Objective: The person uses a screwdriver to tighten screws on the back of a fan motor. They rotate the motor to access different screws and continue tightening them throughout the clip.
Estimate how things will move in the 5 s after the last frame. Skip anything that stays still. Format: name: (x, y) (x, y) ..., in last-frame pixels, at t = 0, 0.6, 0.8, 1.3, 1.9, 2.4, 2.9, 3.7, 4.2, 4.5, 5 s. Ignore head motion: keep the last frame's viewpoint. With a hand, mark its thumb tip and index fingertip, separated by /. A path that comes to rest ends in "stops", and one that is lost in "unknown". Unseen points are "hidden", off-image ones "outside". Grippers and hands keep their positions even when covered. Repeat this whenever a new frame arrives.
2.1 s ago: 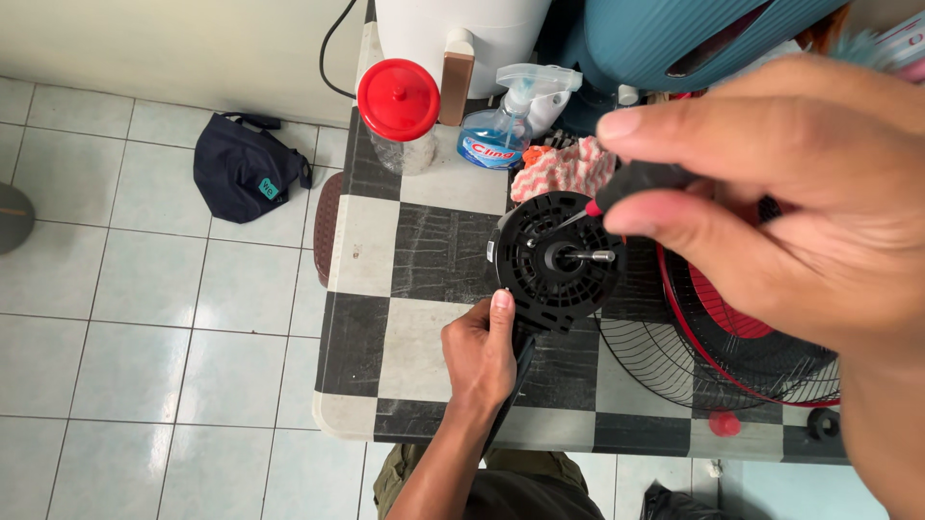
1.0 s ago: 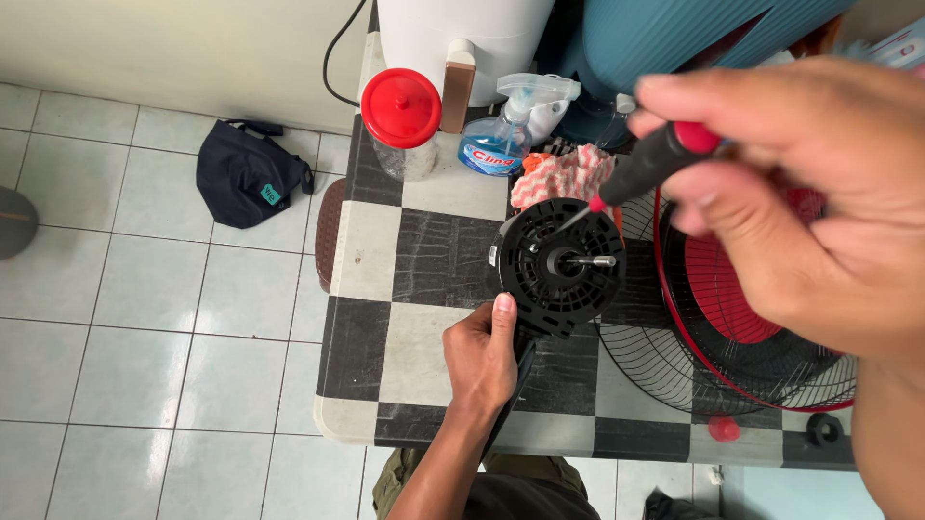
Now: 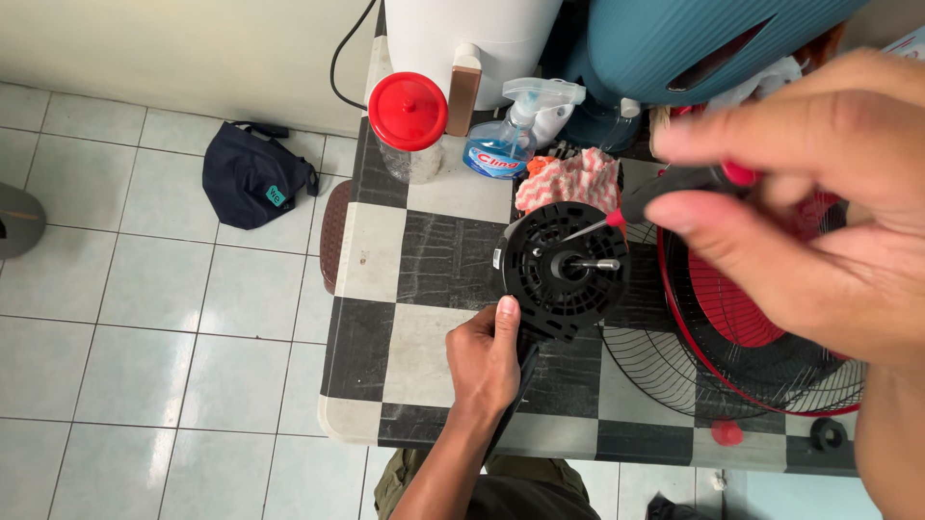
black and red screwdriver: (636, 207) (620, 213) (635, 211) (625, 180) (634, 183) (629, 189) (629, 204) (657, 182) (665, 193) (652, 191) (616, 208)
black fan motor with stand: (565, 266) (570, 265) (567, 266) (561, 259) (558, 252) (553, 257) (558, 258) (568, 257) (557, 259) (548, 260) (543, 252)
left hand: (511, 295)/(510, 346) (514, 297)/(514, 343) (513, 297)/(515, 342) (493, 293)/(516, 332) (491, 289)/(514, 331) (489, 293)/(513, 334) (491, 290)/(515, 326) (547, 301)/(520, 326) (538, 302)/(510, 331) (527, 302)/(509, 327) (532, 303)/(512, 321)
right hand: (666, 202)/(683, 126) (647, 200)/(653, 128) (668, 210)/(666, 137) (698, 151)/(657, 95) (668, 160)/(653, 126) (647, 170)/(644, 149) (646, 175)/(667, 161) (681, 162)/(688, 128) (697, 187)/(725, 136) (691, 178)/(719, 138) (645, 183)/(686, 149)

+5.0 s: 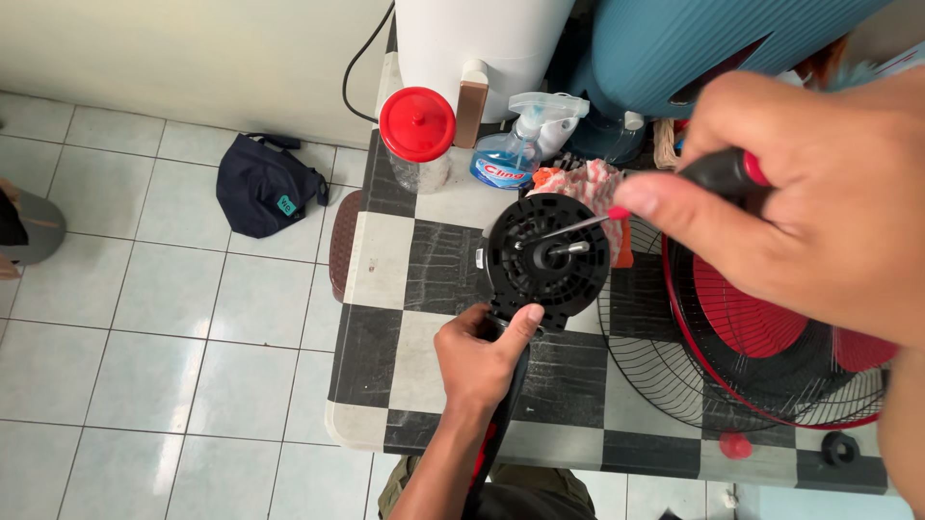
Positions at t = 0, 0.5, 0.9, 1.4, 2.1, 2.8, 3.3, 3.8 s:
black and red screwdriver: (619, 214) (606, 208) (578, 250) (592, 247) (622, 256) (648, 245) (629, 254) (614, 253)
black fan motor with stand: (548, 257) (540, 265) (523, 267) (536, 268) (541, 263) stops
left hand: (536, 308)/(517, 325) (532, 318)/(517, 327) (461, 313)/(496, 334) (467, 313)/(503, 335) (474, 309)/(510, 332) stops
right hand: (647, 190)/(686, 157) (610, 231)/(614, 170) (598, 226)/(654, 230) (566, 253)/(573, 199) (599, 274)/(634, 231) (684, 245)/(739, 249) (656, 253)/(721, 270) (641, 254)/(697, 262)

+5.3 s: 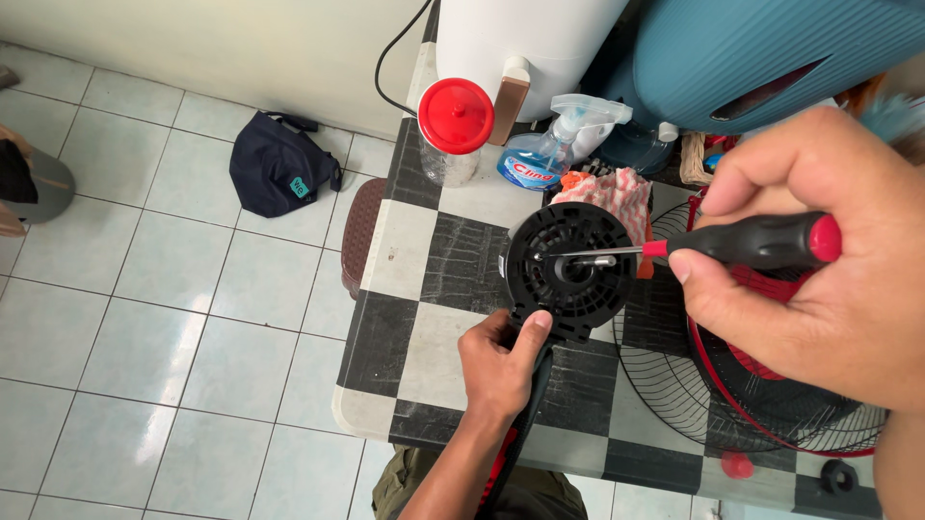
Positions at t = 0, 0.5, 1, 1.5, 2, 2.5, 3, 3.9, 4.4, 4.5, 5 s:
black and red screwdriver: (679, 247) (685, 250) (690, 250) (710, 249) (720, 252) (729, 242) (727, 237) (717, 233) (702, 234) (697, 234) (694, 235)
left hand: (545, 315)/(532, 347) (544, 307)/(525, 353) (544, 309)/(524, 355) (541, 312)/(526, 354) (544, 313)/(533, 342) (552, 311)/(534, 339) (572, 327)/(547, 322) (514, 296)/(535, 327) (511, 295)/(532, 331) (510, 296)/(531, 338) (514, 298)/(533, 342)
right hand: (686, 260)/(730, 197) (689, 268)/(732, 216) (697, 260)/(743, 212) (723, 255)/(776, 199) (742, 268)/(775, 217) (748, 254)/(797, 197) (753, 248)/(800, 181) (735, 247)/(780, 184) (715, 248)/(760, 188) (706, 242)/(757, 183) (704, 243)/(754, 185)

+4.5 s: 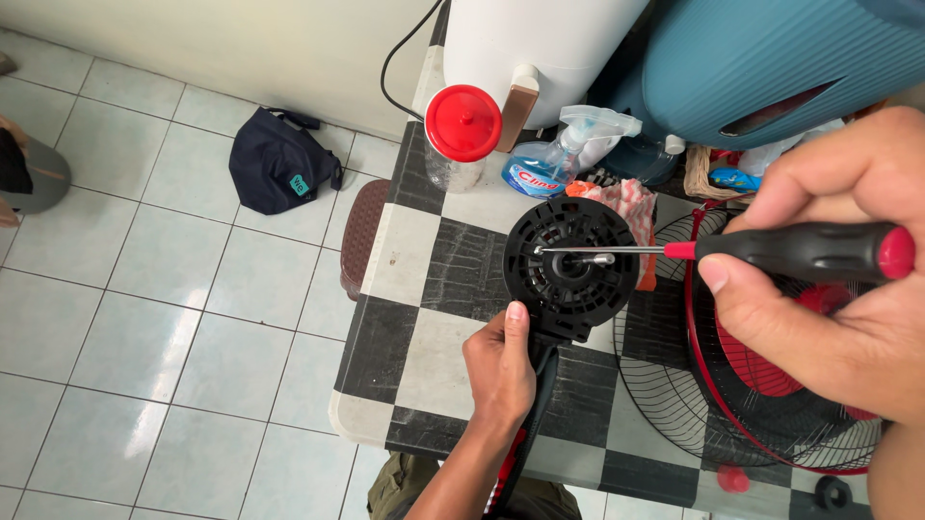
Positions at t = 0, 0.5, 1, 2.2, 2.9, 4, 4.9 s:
black and red screwdriver: (711, 248) (709, 249) (683, 249) (652, 230) (633, 208) (650, 214) (648, 233)
left hand: (515, 301)/(534, 344) (519, 304)/(536, 348) (522, 304)/(531, 356) (522, 304)/(534, 356) (516, 308)/(540, 328) (527, 309)/(533, 352) (533, 313)/(536, 358)
right hand: (720, 256)/(774, 201) (718, 258)/(771, 202) (678, 251)/(723, 203) (680, 237)/(672, 183) (673, 226)/(658, 160) (667, 232)/(681, 174) (637, 260)/(671, 173)

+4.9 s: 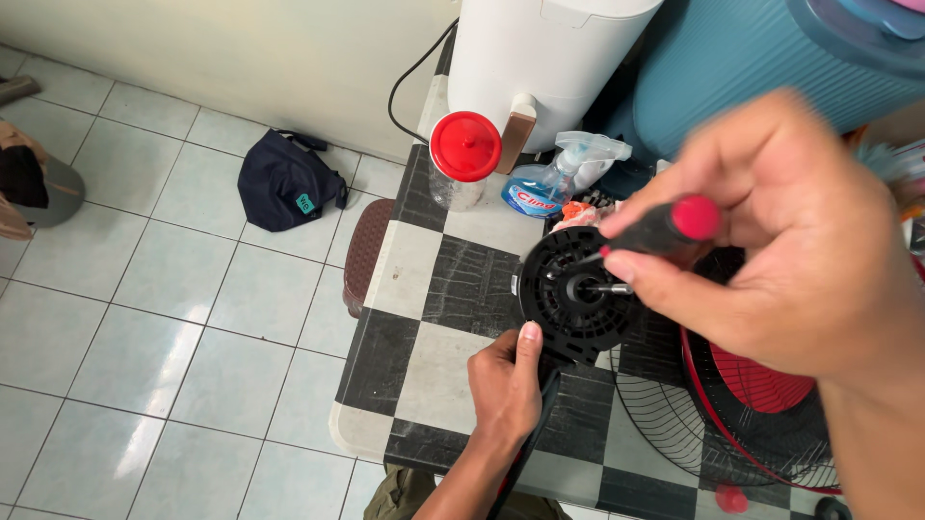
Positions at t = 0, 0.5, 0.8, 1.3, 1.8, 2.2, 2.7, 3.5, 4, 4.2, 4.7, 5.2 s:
black and red screwdriver: (636, 241) (642, 246) (629, 251) (628, 250) (651, 241) (649, 246) (645, 238) (892, 250) (666, 373) (624, 396) (608, 396) (610, 387)
black fan motor with stand: (581, 289) (574, 284) (569, 284) (573, 286) (567, 282) (577, 288) (575, 290) (562, 294) (559, 317) (570, 312) (589, 311) (588, 313)
left hand: (534, 323)/(537, 368) (528, 317)/(531, 361) (525, 321)/(532, 362) (532, 323)/(531, 367) (529, 322)/(531, 359) (535, 324)/(532, 368) (534, 328)/(528, 372) (522, 336)/(520, 373) (516, 370)/(535, 354) (526, 357)/(548, 347) (564, 397)/(537, 325) (578, 397)/(563, 375)
right hand: (627, 266)/(655, 188) (641, 260)/(638, 223) (656, 231)/(661, 206) (651, 238)/(661, 206) (667, 246)/(687, 208) (657, 239)/(649, 212) (659, 227)/(637, 203) (695, 247)/(707, 195) (636, 328)/(591, 280) (641, 323)/(594, 274) (659, 316)/(603, 264) (665, 320)/(616, 241)

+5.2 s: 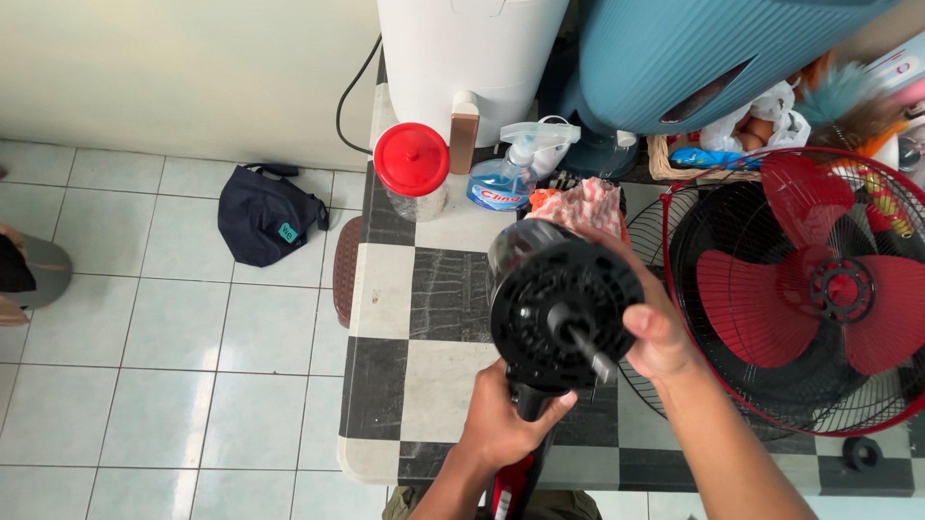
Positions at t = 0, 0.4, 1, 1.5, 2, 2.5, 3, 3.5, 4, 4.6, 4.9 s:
black and red screwdriver: (597, 388) (595, 383) (693, 360) (597, 381) (615, 412) (635, 409) (658, 373) (622, 393) (591, 410) (591, 411) hidden
black fan motor with stand: (565, 313) (553, 311) (548, 306) (554, 309) (567, 323) (554, 318) (528, 321) (555, 327) (556, 321) (555, 325) (547, 321)
left hand: (572, 398)/(554, 376) (525, 392)/(548, 362) (496, 363)/(541, 340) (505, 365)/(551, 345) (517, 383)/(560, 349) (465, 343)/(430, 273) (481, 319)/(461, 241) (508, 326)/(493, 234) (505, 321)/(489, 236) (506, 323)/(492, 238) (498, 317)/(489, 237)
right hand: (633, 316)/(580, 234) (621, 305)/(562, 229) (618, 310)/(638, 321) (563, 328)/(573, 314) (588, 354)/(577, 337) (576, 345)/(583, 333) (620, 352)/(621, 333) (606, 363)/(565, 302) (610, 351)/(572, 291) (607, 359)/(572, 297) (606, 356)/(571, 288)

